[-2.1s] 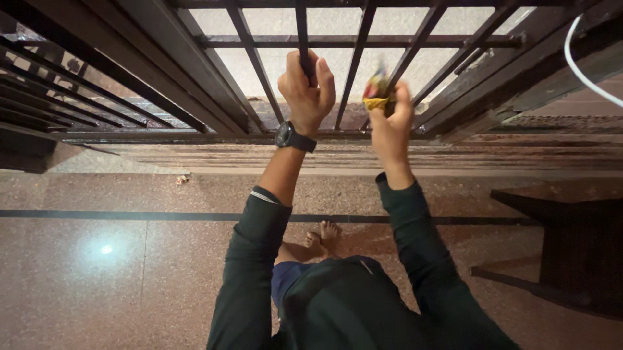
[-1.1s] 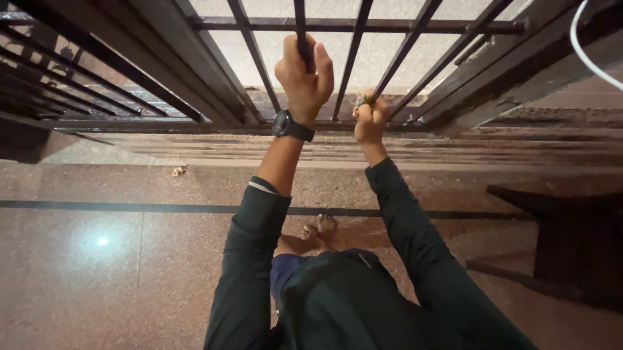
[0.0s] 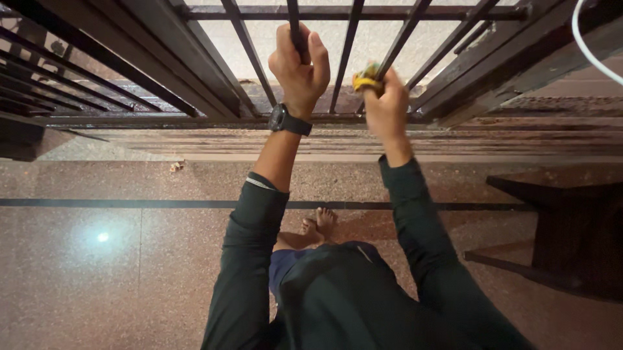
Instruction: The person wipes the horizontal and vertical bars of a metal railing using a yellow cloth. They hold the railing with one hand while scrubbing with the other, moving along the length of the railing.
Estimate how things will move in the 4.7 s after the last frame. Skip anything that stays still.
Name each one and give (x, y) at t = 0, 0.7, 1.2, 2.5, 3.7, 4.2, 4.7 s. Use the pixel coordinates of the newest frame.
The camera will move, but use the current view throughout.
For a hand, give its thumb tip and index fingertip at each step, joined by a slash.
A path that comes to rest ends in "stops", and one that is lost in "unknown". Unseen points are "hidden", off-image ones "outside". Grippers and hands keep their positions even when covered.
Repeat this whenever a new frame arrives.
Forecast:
yellow patterned cloth: (368, 81) (448, 88) (423, 66) (432, 52) (484, 84) (474, 62) (483, 49)
right hand: (366, 82)/(366, 69) (439, 86)/(457, 74) (408, 80)/(428, 47) (430, 52)/(427, 44) (478, 87)/(491, 77) (474, 51)/(472, 64) (483, 38)/(473, 62)

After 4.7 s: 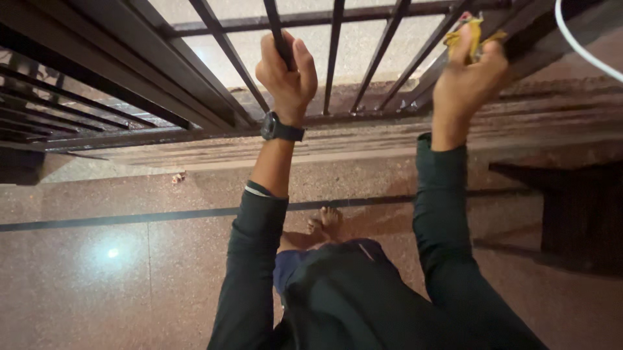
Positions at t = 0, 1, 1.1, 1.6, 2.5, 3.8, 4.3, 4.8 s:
yellow patterned cloth: (471, 38) (405, 95) (415, 72) (438, 31) (422, 17) (476, 3) (486, 50) (528, 3)
right hand: (470, 27)/(462, 51) (404, 97)/(403, 86) (420, 78)/(419, 60) (432, 41)/(430, 34) (412, 20)/(409, 22) outside (467, 46)/(466, 46) (508, 1)/outside

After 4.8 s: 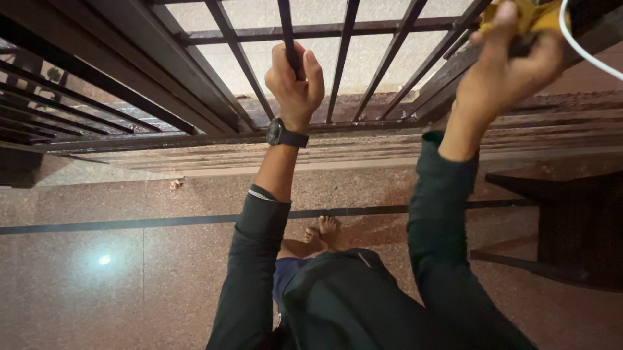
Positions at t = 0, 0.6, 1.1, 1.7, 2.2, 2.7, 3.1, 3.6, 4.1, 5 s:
yellow patterned cloth: (526, 17) (456, 74) (414, 114) (443, 64) (345, 67) (335, 93) (366, 122) (308, 124) (269, 87) outside
left hand: (307, 48)/(304, 55) (306, 48)/(301, 56) (301, 48)/(298, 55) (303, 47)/(300, 55) (298, 51)/(300, 50) (299, 58)/(303, 52) (328, 59)/(319, 46) (292, 138)/(292, 119) outside/(175, 0) (154, 1)/outside
right hand: (506, 14)/(519, 9) (448, 64)/(444, 69) (409, 112)/(408, 117) (430, 66)/(434, 38) (339, 77)/(333, 66) (329, 92)/(327, 87) (372, 122)/(362, 110) (385, 118)/(379, 87) (394, 52)/(391, 50) (391, 53)/(403, 45)

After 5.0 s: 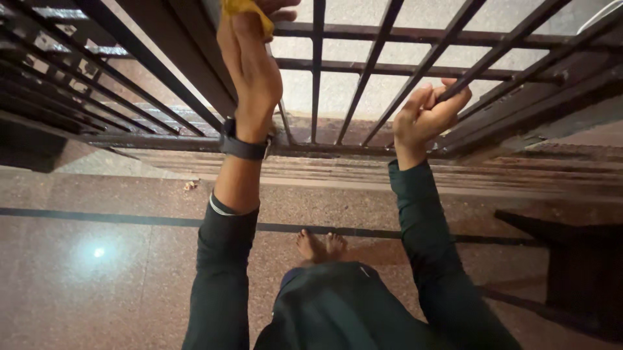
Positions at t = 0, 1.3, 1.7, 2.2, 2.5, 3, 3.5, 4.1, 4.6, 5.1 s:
yellow patterned cloth: (247, 12) (277, 37) (279, 96) (273, 70) (254, 61) (275, 107) (240, 15) (277, 122) (256, 99) (270, 116)
left hand: (240, 25)/outside (267, 35)/outside (272, 89)/(290, 71) (269, 78)/(264, 47) (253, 64)/(274, 39) (273, 106)/(292, 95) (251, 42)/(280, 10) (282, 127)/(291, 109) (275, 97)/(261, 80) (283, 111)/(292, 102)
right hand: (429, 86)/(441, 80) (439, 86)/(461, 75) (440, 83)/(468, 70) (443, 87)/(467, 73) (440, 86)/(463, 73) (439, 91)/(467, 74) (441, 92)/(468, 77) (440, 86)/(465, 70) (443, 87)/(477, 74) (445, 86)/(479, 73)

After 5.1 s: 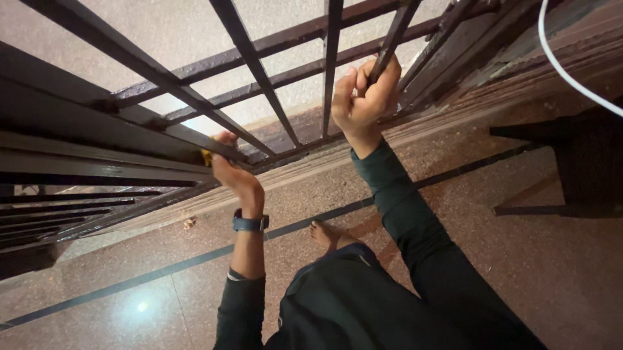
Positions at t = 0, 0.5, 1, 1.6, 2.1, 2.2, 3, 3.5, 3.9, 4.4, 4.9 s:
yellow patterned cloth: (207, 157) (149, 141) (205, 160) (159, 140) (233, 175) (224, 178) (135, 173) (195, 223) (168, 204) (197, 165) (166, 159)
left hand: (218, 147)/(225, 133) (157, 142)/(155, 109) (204, 163)/(209, 135) (165, 146)/(172, 110) (233, 181)/(221, 168) (223, 182)/(203, 172) (148, 173)/(128, 178) (205, 224)/(194, 218) (83, 218)/(47, 215) (23, 157)/outside (14, 160)/outside
right hand: (356, 67)/(381, 43) (354, 72)/(383, 46) (353, 69)/(384, 42) (349, 80)/(375, 54) (343, 86)/(365, 59) (343, 87)/(364, 61) (336, 107)/(358, 73) (204, 235)/(193, 210) (188, 205)/(171, 196) (201, 166)/(192, 144) (180, 166)/(170, 145)

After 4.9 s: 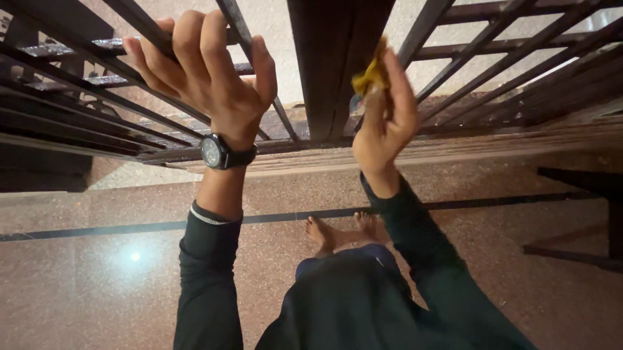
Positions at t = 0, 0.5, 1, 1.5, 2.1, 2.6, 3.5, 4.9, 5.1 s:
yellow patterned cloth: (369, 78) (352, 102) (358, 107) (333, 101) (364, 89) (351, 103) (350, 109) (358, 101) (354, 108)
left hand: (251, 38)/(220, 15) (249, 53)/(224, 15) (250, 65)/(230, 26) (234, 52)/(231, 20) (230, 49)/(230, 15) (246, 48)/(224, 10) (238, 45)/(222, 9) (242, 58)/(218, 16) (244, 57)/(219, 17)
right hand: (375, 89)/(387, 63) (357, 103)/(364, 78) (370, 112)/(368, 101) (339, 107)/(338, 105) (369, 97)/(374, 91) (359, 112)/(360, 108) (358, 114)/(361, 100) (359, 103)/(361, 84) (357, 105)/(358, 82)

